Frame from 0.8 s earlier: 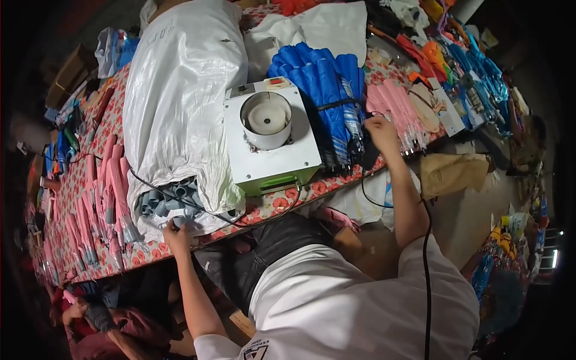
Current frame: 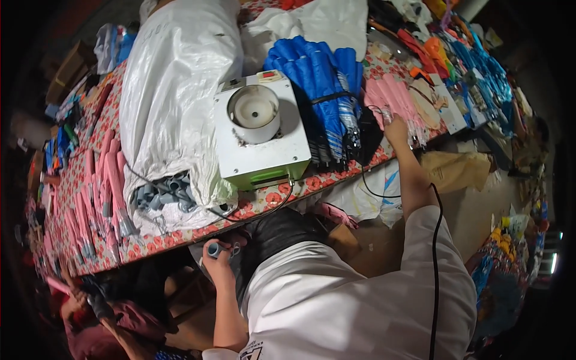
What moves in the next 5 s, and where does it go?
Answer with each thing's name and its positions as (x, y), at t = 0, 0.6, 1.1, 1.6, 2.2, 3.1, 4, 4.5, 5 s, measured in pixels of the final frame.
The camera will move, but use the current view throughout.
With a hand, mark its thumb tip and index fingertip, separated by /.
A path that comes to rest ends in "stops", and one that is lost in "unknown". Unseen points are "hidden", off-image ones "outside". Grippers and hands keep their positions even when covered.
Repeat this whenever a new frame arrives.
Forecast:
grey plastic umbrella handle: (213, 250) (269, 246) (228, 267) (188, 279) (159, 283) (181, 283) (199, 263) (206, 254) (235, 259)
pink folded umbrella: (387, 104) (397, 131) (283, 167) (226, 134) (184, 130) (190, 138) (136, 259) (182, 306) (196, 321)
left hand: (226, 251)/(217, 240) (282, 243)/(267, 240) (248, 255)/(235, 259) (208, 264)/(189, 268) (172, 271)/(158, 269) (191, 264)/(174, 271) (224, 249)/(207, 246) (215, 244)/(206, 246) (243, 276)/(242, 265)
right hand: (389, 120)/(395, 120) (332, 175)/(333, 181) (278, 133)/(255, 193) (223, 239)/(217, 239) (232, 242)/(229, 238) (231, 237)/(237, 237) (223, 265)/(216, 257) (234, 273)/(210, 252) (253, 267)/(243, 270)

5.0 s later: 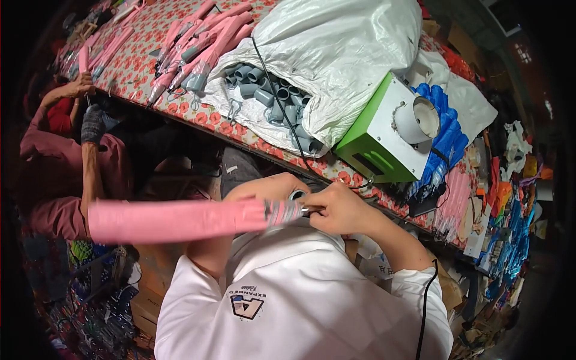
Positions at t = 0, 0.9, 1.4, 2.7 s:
pink folded umbrella: (207, 219) (211, 206) (225, 129) (212, 203)
left hand: (289, 214)/(298, 205) (289, 217)/(303, 204) (303, 211)/(303, 183) (299, 201)/(302, 191)
right hand: (318, 215)/(305, 210) (312, 217)/(303, 206) (315, 204)/(312, 190) (305, 215)/(298, 197)

